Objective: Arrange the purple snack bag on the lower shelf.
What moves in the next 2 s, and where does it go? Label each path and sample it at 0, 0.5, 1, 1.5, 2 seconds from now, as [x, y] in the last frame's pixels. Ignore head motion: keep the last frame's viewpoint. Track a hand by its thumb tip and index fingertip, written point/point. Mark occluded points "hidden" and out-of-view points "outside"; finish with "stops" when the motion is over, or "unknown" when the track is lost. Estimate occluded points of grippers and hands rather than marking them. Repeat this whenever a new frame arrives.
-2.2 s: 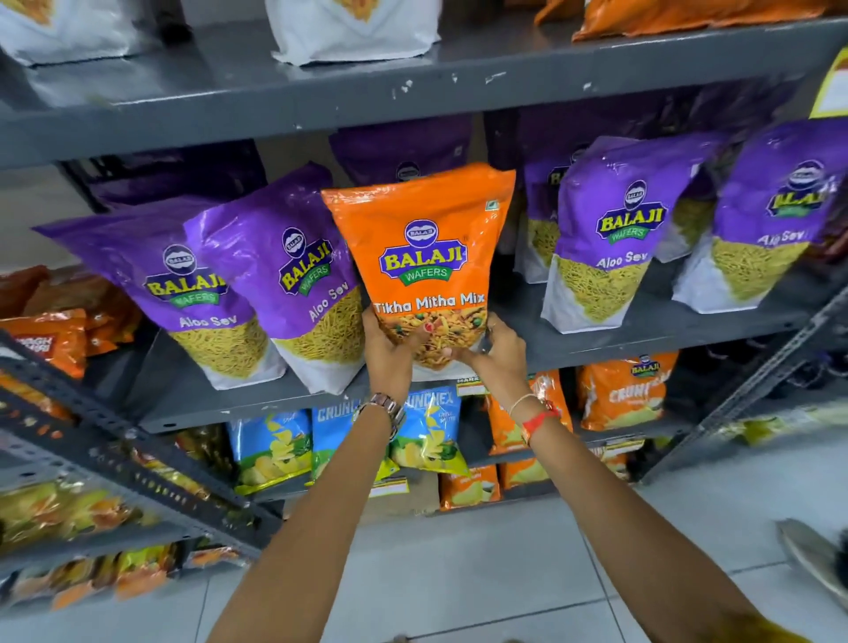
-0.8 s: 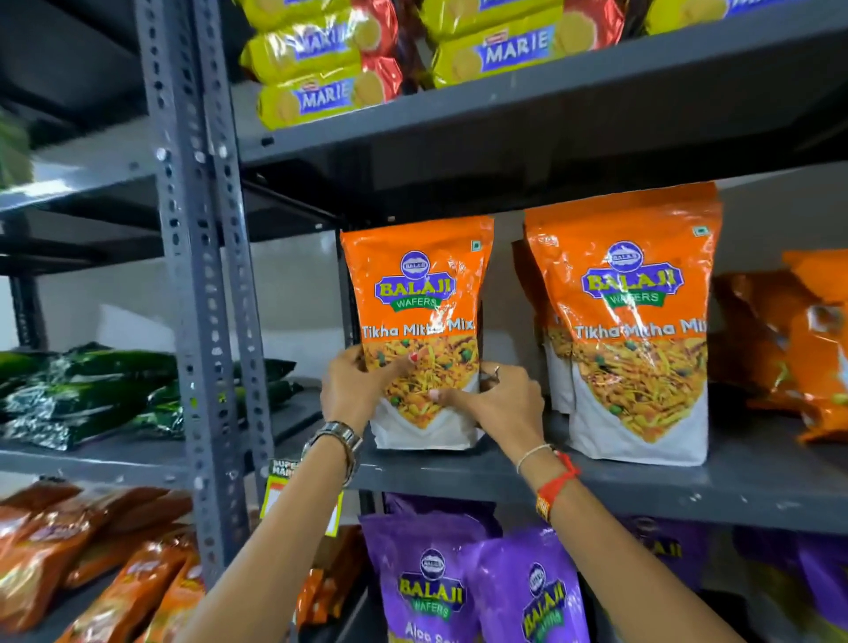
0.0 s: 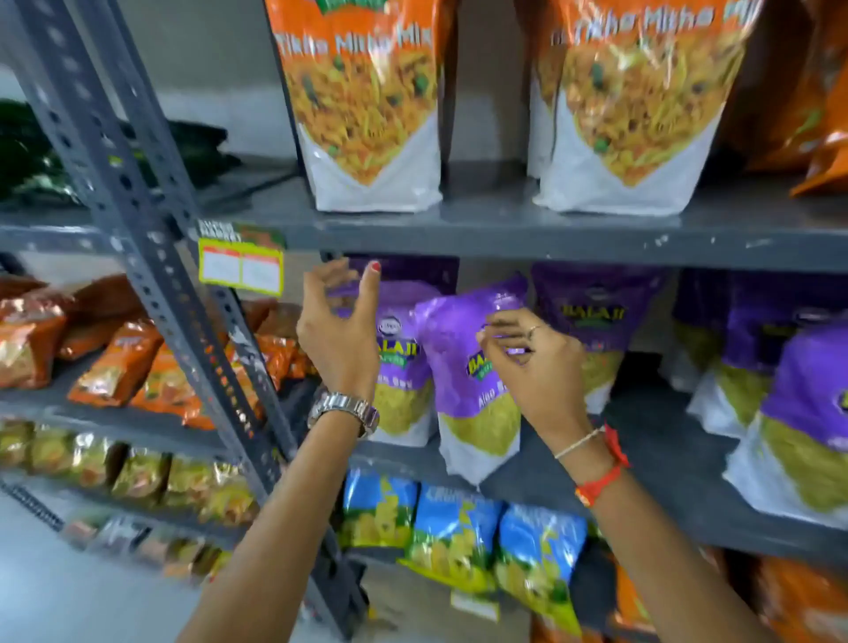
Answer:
purple Balaji Aloo Sev snack bag: [472, 378] [480, 371] [537, 363] [609, 379] [614, 377]
left hand: [368, 263]/[348, 266] [466, 439]/[445, 424] [502, 405]/[496, 398] [561, 417]/[558, 413] [565, 412]/[556, 401]
right hand: [480, 337]/[485, 322] [492, 402]/[503, 387] [549, 397]/[564, 393] [612, 430]/[635, 428] [615, 433]/[644, 418]

